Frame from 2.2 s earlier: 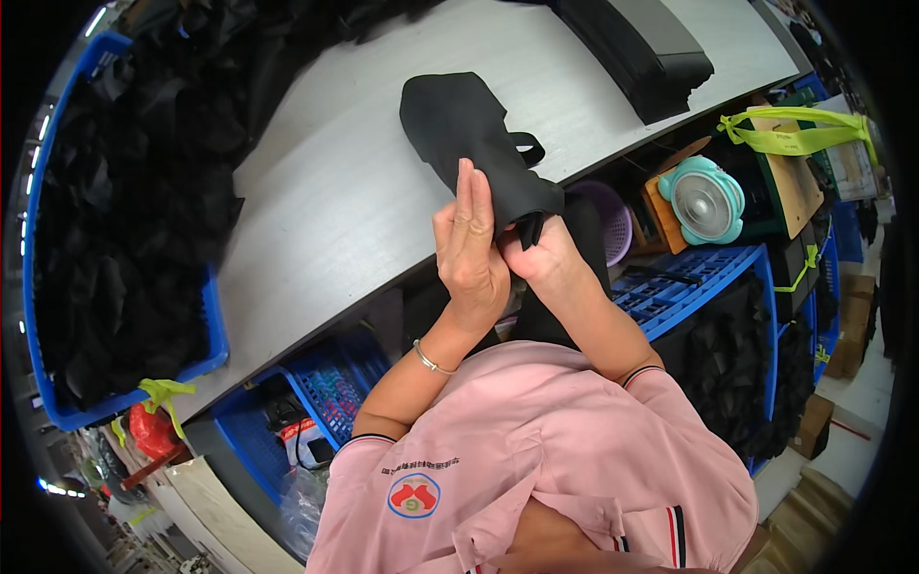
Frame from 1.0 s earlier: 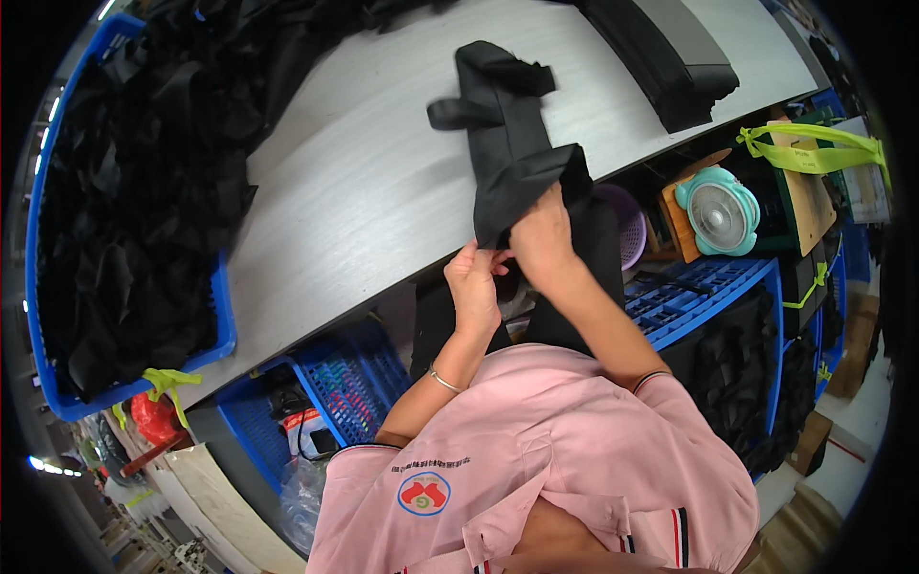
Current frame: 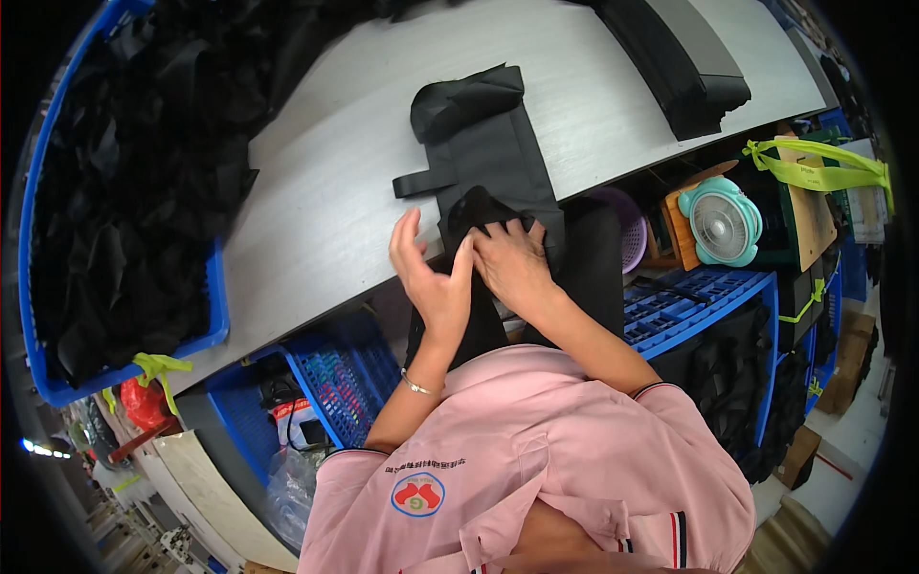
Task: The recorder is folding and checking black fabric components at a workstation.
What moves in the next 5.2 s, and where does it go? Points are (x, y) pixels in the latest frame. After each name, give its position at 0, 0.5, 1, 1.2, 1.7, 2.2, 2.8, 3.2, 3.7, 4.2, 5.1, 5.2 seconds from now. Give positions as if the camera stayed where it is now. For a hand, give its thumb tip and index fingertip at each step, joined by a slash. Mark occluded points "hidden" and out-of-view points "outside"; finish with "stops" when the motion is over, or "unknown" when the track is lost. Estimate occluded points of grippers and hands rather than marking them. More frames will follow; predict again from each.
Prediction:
black fabric sleeve with loop: (488, 165) (494, 187) (502, 230) (524, 258) (509, 252) (503, 254) (493, 252) (495, 253) (475, 217) (474, 212) (470, 204) (471, 201)
left hand: (461, 240)/(414, 216) (427, 252)/(419, 235) (481, 262)/(476, 244) (495, 295)/(494, 267) (499, 268)/(492, 250) (484, 268)/(482, 257) (472, 266)/(472, 257) (473, 270)/(471, 256) (401, 328)/(427, 318) (467, 299)/(475, 305) (449, 279)/(443, 262) (452, 276)/(445, 259)
right hand: (469, 252)/(478, 240) (488, 281)/(487, 257) (595, 268)/(596, 251) (559, 282)/(548, 247) (539, 261)/(540, 247) (579, 188)/(583, 168) (526, 159)/(528, 144) (519, 161)/(523, 158) (520, 132)/(534, 138) (523, 127)/(533, 131) (552, 133)/(540, 139) (567, 145)/(551, 148)

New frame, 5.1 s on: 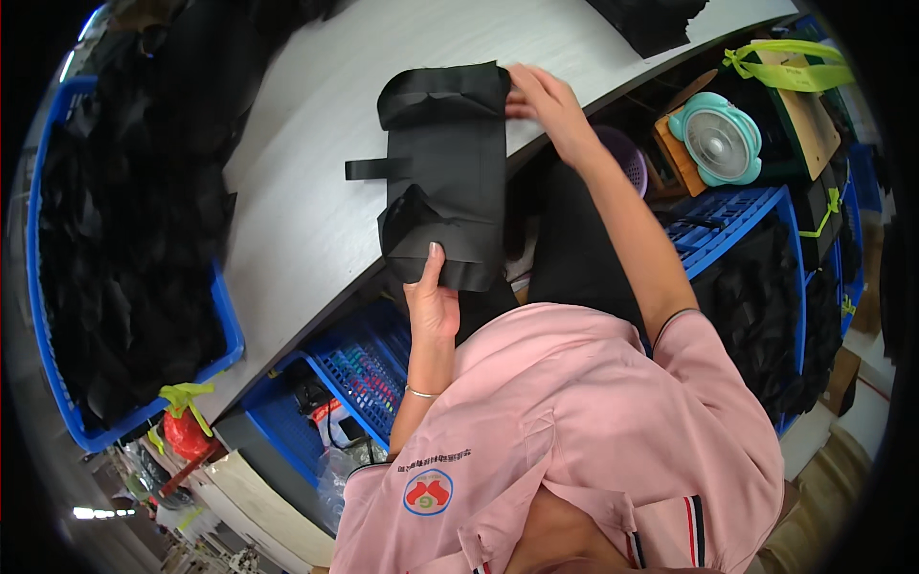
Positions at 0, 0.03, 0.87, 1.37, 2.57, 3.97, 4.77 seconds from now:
black fabric sleeve with loop: (445, 172) (444, 169) (677, 193) (708, 421) hidden hidden hidden
black fabric sleeve with loop: hidden hidden hidden hidden (243, 84) (310, 123) (328, 143)
left hand: (436, 251)/(429, 236) (437, 247)/(430, 232) (544, 253)/(532, 228) (515, 241)/(511, 231) (271, 115)/(258, 103) (364, 155)/(316, 140) (341, 179)/(318, 167)
right hand: (504, 81)/(496, 90) (522, 89)/(508, 96) (698, 270)/(698, 256) (693, 445)/(696, 447) (443, 114)/(431, 98) (413, 82)/(417, 56) (366, 124)/(370, 125)

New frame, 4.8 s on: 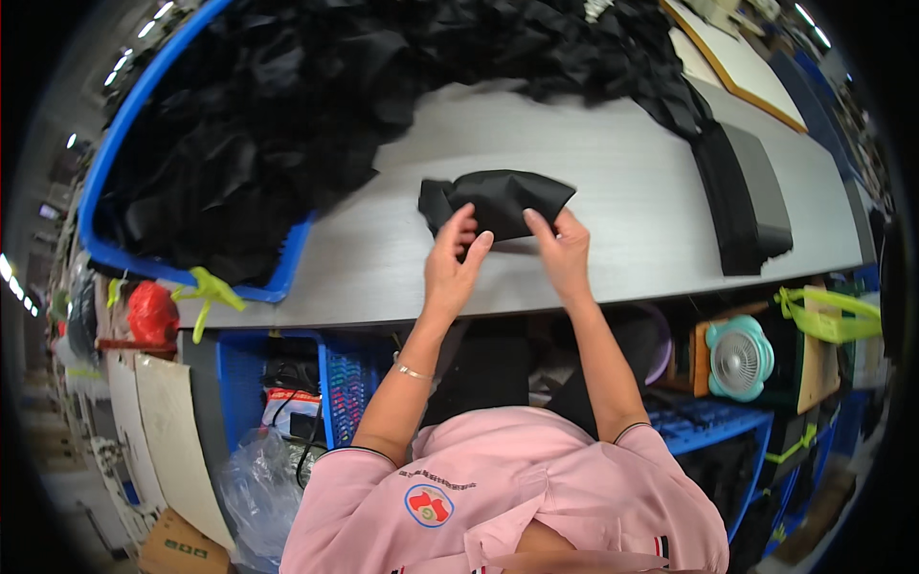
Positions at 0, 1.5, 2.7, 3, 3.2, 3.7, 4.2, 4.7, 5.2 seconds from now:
black fabric sleeve with loop: (495, 201) (626, 324) (580, 303) (582, 314) (565, 338) (570, 357) (577, 389) (574, 405) (533, 361)
left hand: (488, 235)/(470, 210) (594, 258)/(591, 244) (581, 254)/(578, 253) (581, 280)/(583, 276) (559, 252)/(560, 260) (552, 306)/(574, 313) (563, 398)/(579, 391) (536, 416)/(564, 401) (582, 260)/(608, 254)
right hand: (534, 210)/(532, 212) (624, 309)/(624, 286) (590, 303)/(636, 267) (597, 300)/(599, 273) (599, 312)/(573, 303) (593, 307)/(598, 299) (526, 332)/(530, 338) (533, 332)/(543, 351) (508, 341)/(501, 345)

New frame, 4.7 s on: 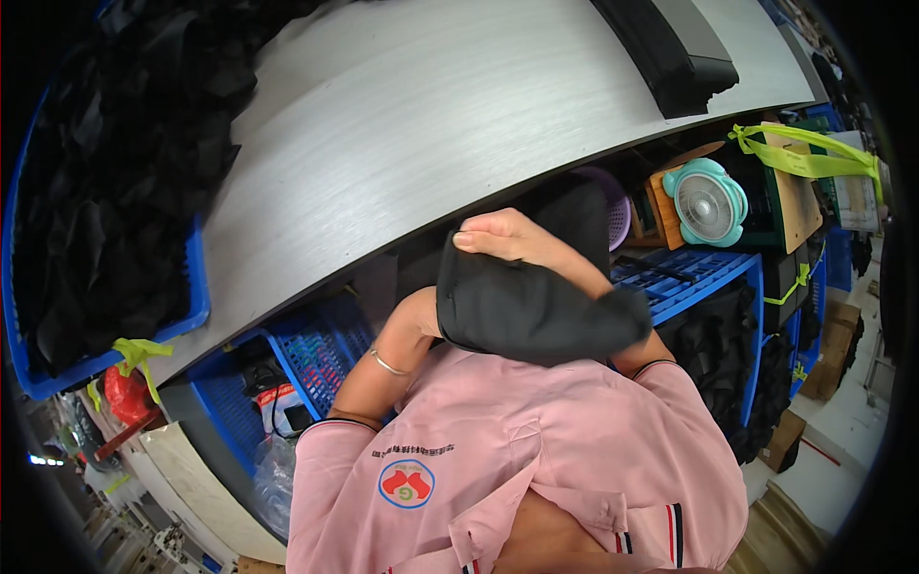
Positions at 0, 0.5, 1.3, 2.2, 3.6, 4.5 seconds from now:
black fabric sleeve with loop: (531, 309) (467, 275) (497, 233) (424, 137) (476, 92) (467, 92)
left hand: (494, 333)/(519, 307) (469, 143)/(510, 126) (490, 257)/(495, 213) (388, 198)/(394, 174) (427, 119)/(418, 111) (423, 142)/(443, 122)
right hand: (453, 242)/(473, 259) (437, 260)/(431, 265) (548, 120)/(526, 125) (525, 111)/(530, 109) (561, 128)/(557, 132) (521, 173)/(532, 160)

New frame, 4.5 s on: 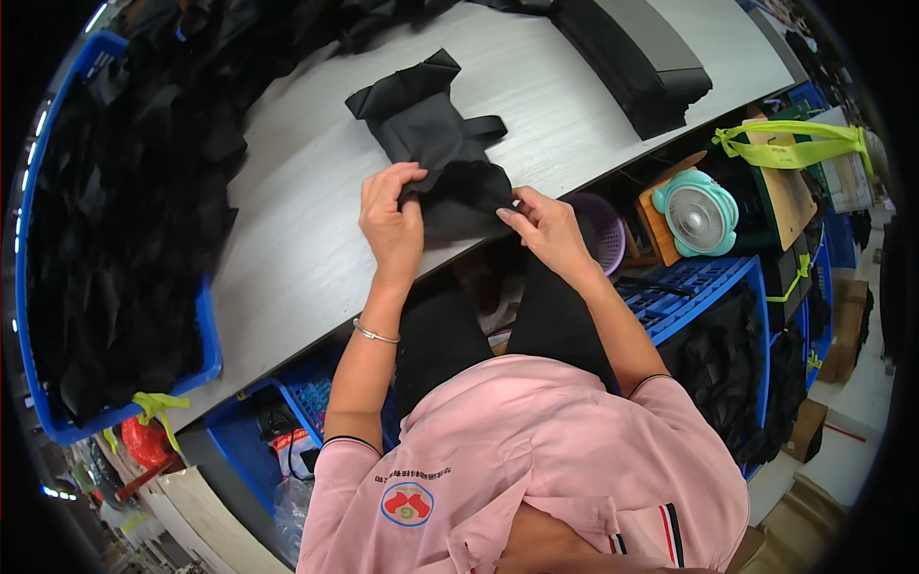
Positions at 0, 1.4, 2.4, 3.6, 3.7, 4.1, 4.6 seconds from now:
black fabric sleeve with loop: (438, 151) (449, 166) (432, 148) (417, 126) (417, 126) (417, 126) (425, 123)
long dark insert panels: hidden hidden (638, 40) (512, 244) (503, 243) (507, 235) (495, 255)
left hand: (406, 200)/(422, 179) (420, 232)/(438, 207) (465, 233)/(463, 224) (521, 252)/(546, 237) (515, 249)/(537, 233) (454, 222)/(443, 203) (421, 210)/(434, 166)
right hand: (503, 218)/(514, 203) (404, 154)/(397, 139) (622, 60)/(637, 70) (569, 310)/(566, 309) (567, 303)/(573, 289) (549, 284)/(541, 252) (521, 262)/(518, 228)

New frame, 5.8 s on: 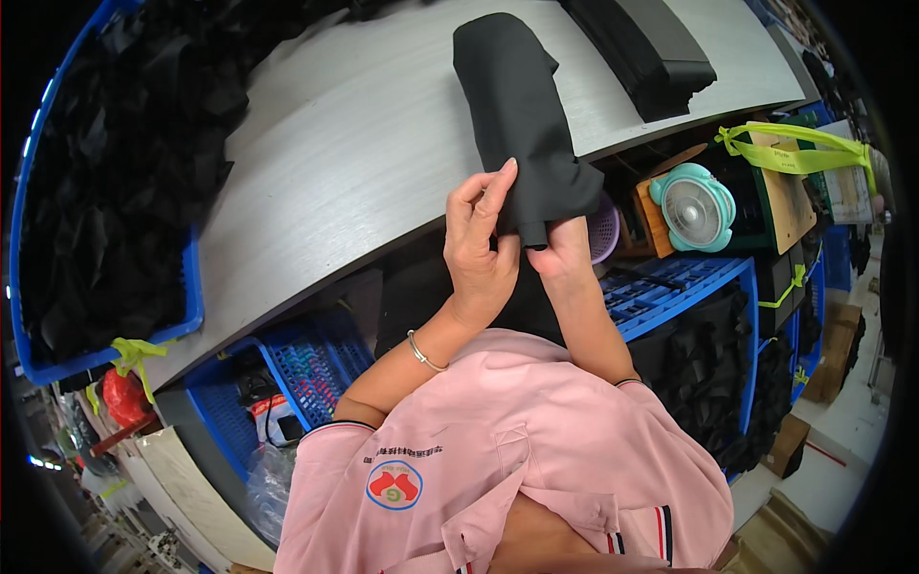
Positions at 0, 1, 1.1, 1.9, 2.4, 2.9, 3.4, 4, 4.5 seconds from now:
black fabric sleeve with loop: (520, 129) (497, 132) (499, 127) (470, 127) (452, 131) (459, 143) (456, 183) (481, 239) (461, 229)
left hand: (498, 229)/(514, 167) (490, 238)/(481, 181) (487, 239)/(476, 181) (470, 235)/(478, 232) (464, 244)/(470, 241) (474, 262)/(471, 257) (413, 194)/(424, 175) (428, 228)/(451, 215) (444, 229)/(442, 217)
right hand: (550, 170)/(534, 158) (522, 169)/(517, 158) (519, 167)/(516, 156) (465, 211)/(458, 180) (433, 221)/(433, 192) (443, 227)/(452, 218) (543, 221)/(549, 237) (520, 209)/(507, 205) (512, 208)/(510, 192)

